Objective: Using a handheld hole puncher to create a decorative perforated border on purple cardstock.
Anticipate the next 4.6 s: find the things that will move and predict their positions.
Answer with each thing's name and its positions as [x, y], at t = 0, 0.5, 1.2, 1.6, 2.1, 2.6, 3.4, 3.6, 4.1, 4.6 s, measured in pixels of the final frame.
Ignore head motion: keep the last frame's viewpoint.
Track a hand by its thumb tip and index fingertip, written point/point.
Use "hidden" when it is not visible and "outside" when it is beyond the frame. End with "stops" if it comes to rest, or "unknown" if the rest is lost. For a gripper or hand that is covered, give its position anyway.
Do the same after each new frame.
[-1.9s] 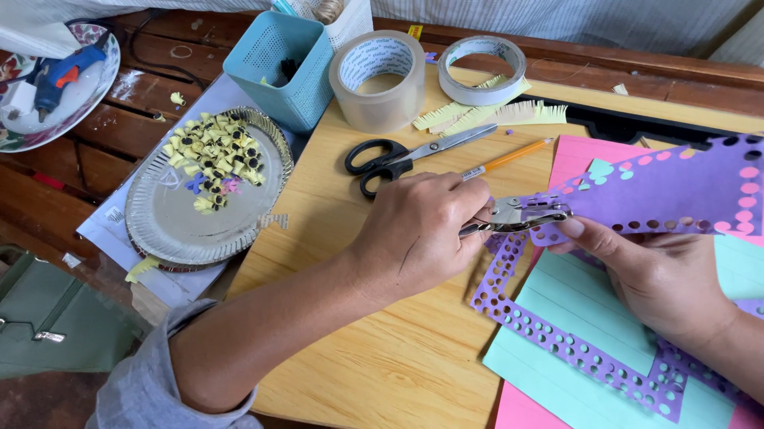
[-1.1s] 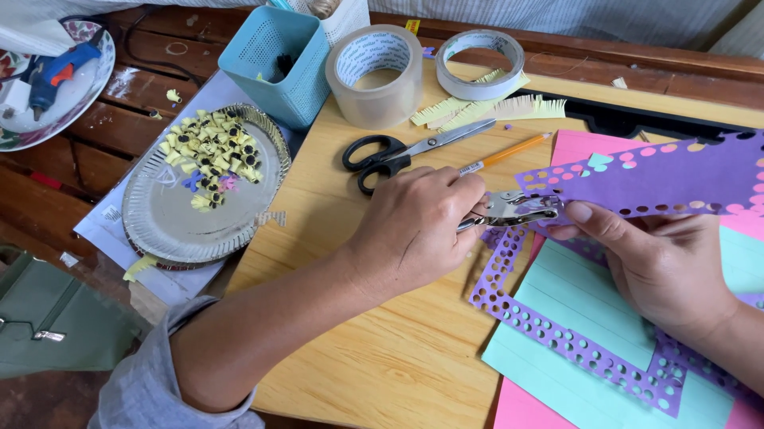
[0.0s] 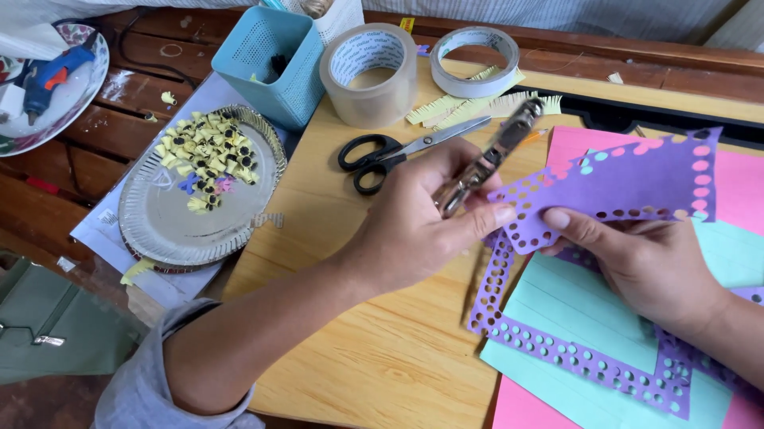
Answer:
metal handheld hole puncher: [487, 164] [507, 224] [477, 185] [469, 175] [482, 193] [501, 212] [499, 216] [496, 210] [499, 213] [501, 214]
small purple card with punched border: [621, 185] [569, 293] [583, 193] [582, 198] [564, 220] [580, 240] [578, 249] [579, 245] [576, 252] [574, 256]
left hand: [510, 208]/[490, 195] [476, 258]/[480, 254] [444, 201]/[442, 189] [434, 193]/[437, 180] [461, 214]/[448, 196] [462, 227]/[461, 212] [453, 227]/[455, 217] [455, 217]/[459, 209] [455, 228]/[463, 214] [472, 229]/[461, 217]
right hand: [548, 215]/[552, 236] [591, 225]/[525, 239] [599, 182]/[621, 167] [589, 191]/[608, 166] [572, 216]/[592, 190] [571, 219]/[579, 205] [567, 226]/[576, 216] [567, 216]/[577, 214] [563, 229]/[568, 209] [561, 234]/[567, 214]

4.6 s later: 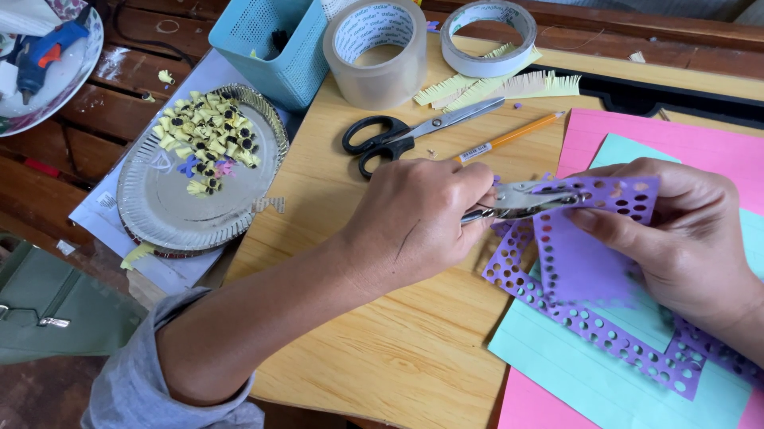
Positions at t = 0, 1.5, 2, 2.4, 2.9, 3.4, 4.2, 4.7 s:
metal handheld hole puncher: [516, 200] [513, 202] [508, 198] [512, 201] [509, 203] [505, 159] [531, 184] [511, 168]
small purple card with punched border: [591, 244] [583, 222] [587, 223] [586, 227] [591, 225] [587, 200] [572, 245] [620, 332]
left hand: [483, 215]/[473, 203] [463, 215]/[473, 202] [461, 204]/[470, 198] [460, 209]/[469, 200] [465, 217]/[468, 205] [469, 182]/[458, 175] [522, 214]/[519, 191] [476, 184]/[477, 173]
right hand: [578, 222]/[585, 200] [590, 197]/[596, 181] [591, 197]/[597, 184] [587, 201]/[592, 191] [584, 199]/[584, 183] [603, 182]/[606, 164] [571, 227]/[567, 198] [612, 223]/[594, 161]

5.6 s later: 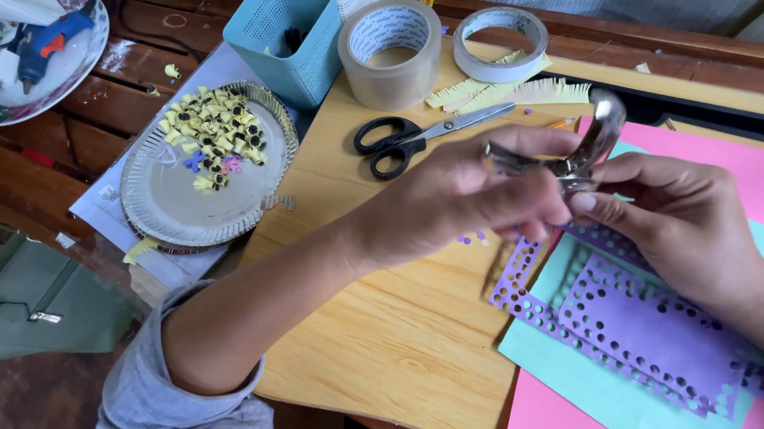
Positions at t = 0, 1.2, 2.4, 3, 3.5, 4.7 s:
metal handheld hole puncher: [573, 173] [526, 183] [485, 156] [498, 173] [505, 201] [720, 148]
left hand: [537, 185]/[579, 158] [561, 216]/[551, 174] [510, 190]/[510, 178] [504, 197]/[495, 194] [508, 158]/[502, 167] [515, 204]/[520, 150]
right hand: [580, 209]/[578, 179] [567, 215]/[558, 190] [554, 192]/[535, 170] [571, 171]/[544, 156] [581, 172]/[539, 156] [739, 165]/[703, 106]

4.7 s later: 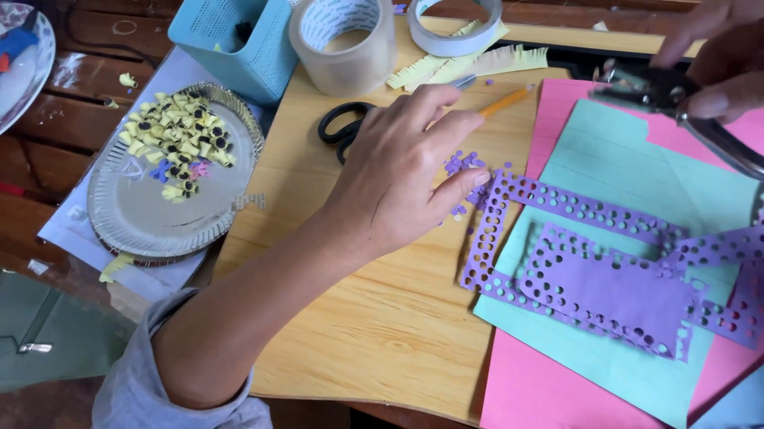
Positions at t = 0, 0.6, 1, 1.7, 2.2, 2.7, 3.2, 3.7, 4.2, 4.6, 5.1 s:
metal handheld hole puncher: [674, 98] [652, 157] [715, 145] stops
small purple card with punched border: [611, 290] [611, 290] [611, 290] [560, 119] [560, 137] [502, 44] [522, 76] stops
left hand: [480, 177]/[477, 121] [472, 183]/[468, 145] [469, 188]/[467, 151] [506, 165]/[462, 193] [488, 167]/[485, 164] [450, 119]/[443, 111] [477, 138]/[462, 133] [471, 132]/[463, 135] stops
right hand: [700, 114]/[660, 59] [654, 162]/[642, 150] [594, 286]/[569, 227] [605, 128]/[608, 100] [611, 152]/[578, 113] [616, 56]/[585, 38] [536, 130]/[546, 124] [534, 125]/[542, 128] stops

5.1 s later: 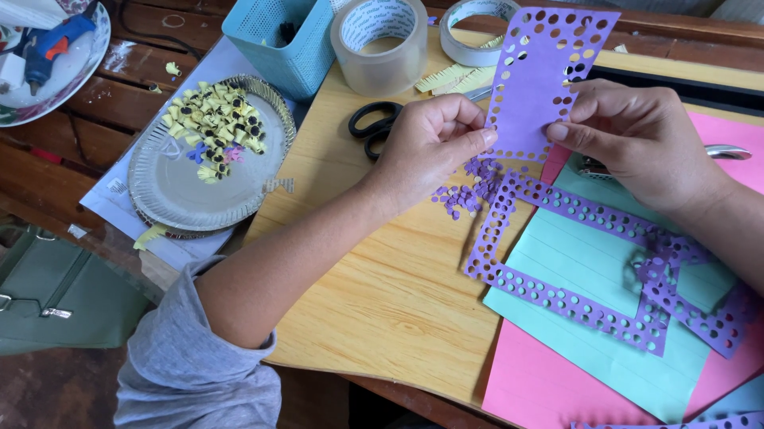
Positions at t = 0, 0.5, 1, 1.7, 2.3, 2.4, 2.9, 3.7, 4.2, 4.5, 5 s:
small purple card with punched border: [542, 83] [522, 111] [549, 153] [560, 187] [560, 194] [561, 195] [559, 200] [535, 118] [582, 53] [601, 45] [664, 4]
wide roll of clear packing tape: [378, 43] [378, 43] [378, 43] [378, 43] [378, 43] [378, 43] [378, 43] [378, 43] [378, 43] [387, 40] [510, 57]
left hand: [495, 136]/[488, 137] [482, 114]/[483, 82] [511, 152]/[518, 113] [530, 175]/[533, 154] [531, 179]/[537, 160] [536, 177]/[538, 162] [547, 171]/[530, 181] [495, 106]/[486, 108] [413, 46]/[413, 34] [382, 91]/[378, 55] [497, 118]/[480, 105]
right hand: [549, 134]/[557, 136] [543, 153]/[549, 156] [609, 136]/[555, 115] [571, 151]/[551, 158] [575, 160]/[551, 161] [574, 159]/[551, 164] [584, 162]/[550, 163] [599, 101]/[556, 122] [573, 117]/[564, 94] [570, 121]/[565, 100] [604, 91]/[632, 62]

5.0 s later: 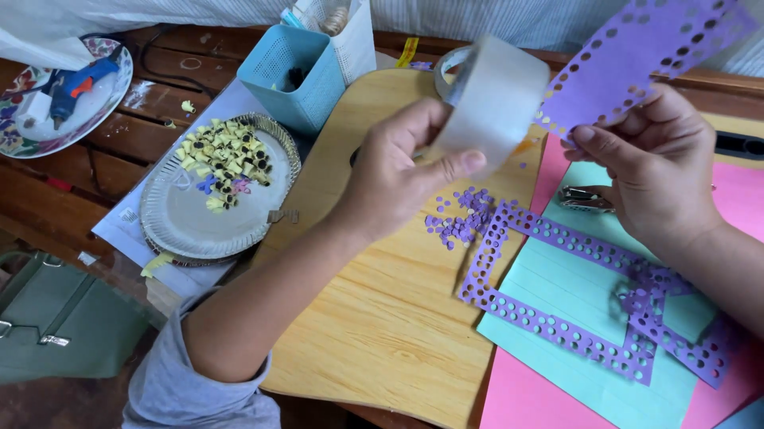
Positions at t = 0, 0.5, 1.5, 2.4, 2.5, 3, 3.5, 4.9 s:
small purple card with punched border: [627, 60] [642, 90] [546, 145] [543, 184] [541, 187] [529, 191] [527, 193] [526, 197]
wide roll of clear packing tape: [489, 107] [536, 125] [540, 99] [537, 128] [537, 130] [536, 130] [529, 129] [535, 133]
left hand: [481, 158]/[467, 145] [516, 200]/[501, 180] [513, 174]/[486, 202] [506, 190]/[498, 191] [505, 192]/[497, 193] [505, 192]/[485, 200] [500, 192]/[471, 205] [505, 189]/[480, 204]
right hand: [581, 132]/[604, 107] [667, 112]/[626, 96] [569, 169]/[552, 142] [546, 182]/[528, 167] [544, 183]/[529, 167] [530, 190]/[507, 180] [534, 192]/[513, 185] [556, 174]/[518, 175]

